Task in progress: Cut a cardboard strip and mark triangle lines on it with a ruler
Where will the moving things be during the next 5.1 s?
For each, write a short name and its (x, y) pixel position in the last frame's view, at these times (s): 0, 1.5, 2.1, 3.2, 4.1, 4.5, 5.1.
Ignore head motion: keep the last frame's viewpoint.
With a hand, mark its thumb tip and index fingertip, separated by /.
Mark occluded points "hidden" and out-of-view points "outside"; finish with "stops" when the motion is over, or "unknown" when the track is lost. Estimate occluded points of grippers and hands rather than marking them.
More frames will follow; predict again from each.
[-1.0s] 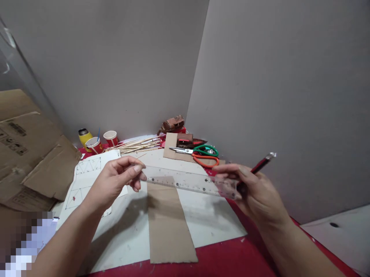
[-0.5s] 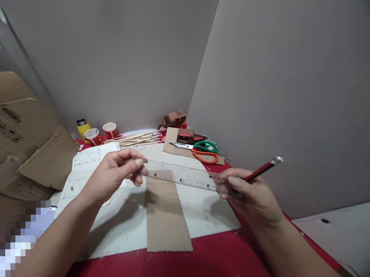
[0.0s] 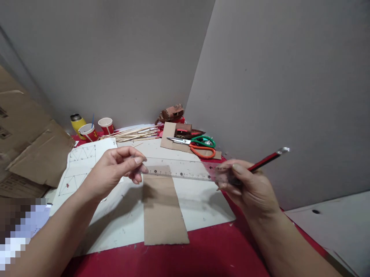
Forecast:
clear plastic ruler: (182, 169) (152, 165) (153, 166) (159, 168) (156, 163) stops
red and black pencil: (257, 165) (185, 173) (182, 178) (186, 172) (193, 167) (193, 166) (188, 166)
rectangular cardboard strip: (162, 203) (162, 203) (162, 203) (173, 224) (172, 214) stops
left hand: (146, 159)/(142, 163) (156, 177)/(148, 169) (155, 189)/(157, 172) (156, 177)/(156, 175) (153, 173)/(148, 166) stops
right hand: (229, 163)/(218, 168) (173, 168)/(166, 178) (170, 175)/(164, 184) (172, 177)/(177, 182) (178, 167)/(182, 174) stops

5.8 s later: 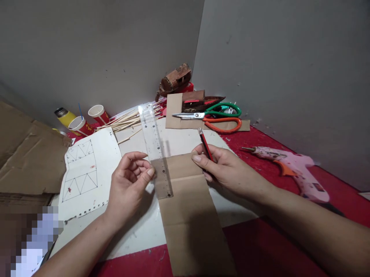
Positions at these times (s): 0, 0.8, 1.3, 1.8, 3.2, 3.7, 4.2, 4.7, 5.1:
clear plastic ruler: (156, 151) (159, 163) (161, 163) (162, 167) (161, 165) (162, 164) (159, 157) (159, 153) (158, 153)
red and black pencil: (208, 151) (199, 157) (192, 178) (192, 181) (201, 177) (200, 165) (204, 162) (208, 160) (207, 160)
left hand: (155, 168)/(146, 158) (157, 170)/(157, 172) (171, 201)/(171, 179) (173, 208)/(174, 185) (179, 219)/(170, 180) (180, 227)/(173, 183) (178, 221)/(172, 184) stops
right hand: (188, 155)/(194, 159) (187, 162)/(184, 158) (191, 185)/(182, 167) (192, 186)/(183, 170) (192, 184)/(182, 167) (184, 178)/(187, 178) (188, 174)/(185, 171) (190, 180)/(190, 171) (191, 180)/(184, 165)

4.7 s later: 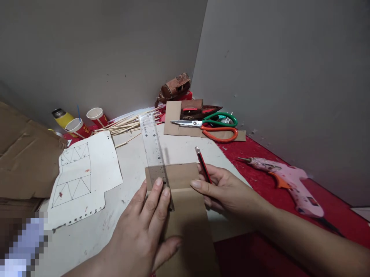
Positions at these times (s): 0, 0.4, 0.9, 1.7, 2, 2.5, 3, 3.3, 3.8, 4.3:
clear plastic ruler: (156, 159) (155, 160) (155, 161) (154, 160) (153, 163) (151, 181) (149, 169) (145, 166) (138, 164) (140, 165)
rectangular cardboard strip: (182, 227) (181, 225) (181, 223) (182, 223) (183, 227) (184, 232) stops
left hand: (175, 230)/(170, 193) (174, 231)/(168, 193) (170, 229)/(168, 193) (162, 219)/(168, 193) (154, 216)/(166, 193) (158, 173)/(159, 171) (151, 155)/(154, 156) (143, 152)/(151, 153) (139, 150)/(136, 173) (141, 151)/(145, 161)
right hand: (186, 190)/(186, 179) (187, 190)/(180, 174) (188, 191)/(182, 173) (189, 184)/(185, 173) (188, 181)/(184, 174) (186, 190)/(183, 181) (187, 189)/(185, 183) (187, 189)/(180, 178) stops

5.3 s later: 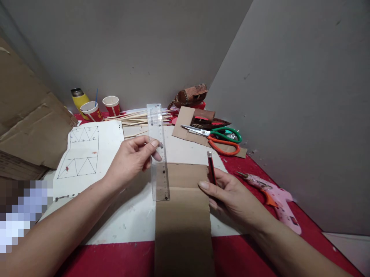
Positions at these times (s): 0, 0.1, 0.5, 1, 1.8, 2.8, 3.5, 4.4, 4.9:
clear plastic ruler: (158, 152) (157, 151) (156, 150) (157, 150) (158, 152) (168, 153) (164, 198) (148, 205) (152, 208)
red and black pencil: (212, 172) (212, 172) (211, 172) (210, 168) (205, 166) (217, 169) (216, 166) (196, 201) (202, 175)
rectangular cardboard strip: (183, 220) (183, 220) (182, 218) (183, 215) (175, 207) stops
left hand: (162, 141)/(161, 150) (163, 139)/(161, 149) (161, 139)/(157, 149) (161, 140)/(157, 147) (161, 140)/(157, 148) (170, 151)/(164, 161) (171, 191)/(174, 195) (151, 190)/(151, 176) (158, 186)/(154, 177)
right hand: (196, 182)/(189, 176) (196, 183)/(189, 176) (196, 182)/(188, 173) (195, 176)/(189, 169) (190, 171)/(188, 164) (198, 172)/(192, 179) (200, 171)/(197, 178) (187, 206)/(178, 210) (184, 185)/(182, 181)

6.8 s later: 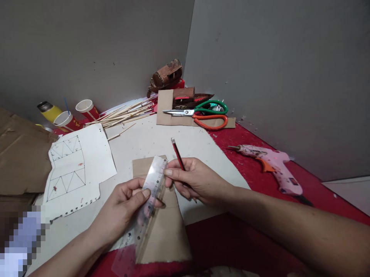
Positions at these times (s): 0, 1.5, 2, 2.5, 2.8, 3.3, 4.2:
clear plastic ruler: (143, 212) (149, 205) (148, 202) (149, 204) stops
red and black pencil: (180, 159) (178, 160) (176, 161) (177, 159) (178, 160) (181, 161) (198, 154)
left hand: (154, 188)/(160, 191) (158, 204)/(152, 174) (155, 205)/(153, 176) (149, 201)/(153, 176) (151, 202)/(147, 173) (153, 202)/(148, 170) (154, 204)/(148, 170)
right hand: (163, 170)/(167, 181) (167, 170)/(164, 170) (167, 168)/(164, 169) (166, 170)/(163, 170) (168, 171)/(164, 171) (168, 171)/(165, 171) (172, 148)/(172, 167)

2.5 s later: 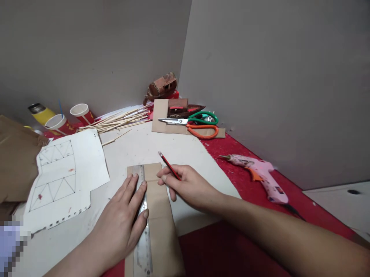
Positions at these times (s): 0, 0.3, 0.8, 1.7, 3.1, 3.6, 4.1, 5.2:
red and black pencil: (171, 168) (172, 169) (174, 170) (191, 164) (177, 184) (179, 183) hidden (186, 180)
left hand: (142, 212)/(146, 185) (144, 213)/(141, 182) (146, 214)/(142, 179) (147, 216)/(142, 179) (148, 216)/(143, 179) (148, 215)/(143, 179) (147, 216)/(143, 180) (142, 214)/(138, 179)
right hand: (160, 179)/(158, 179) (162, 180)/(158, 180) (162, 180)/(159, 180) (167, 158)/(166, 176) (151, 187)/(155, 194) (154, 187)/(157, 194) unknown

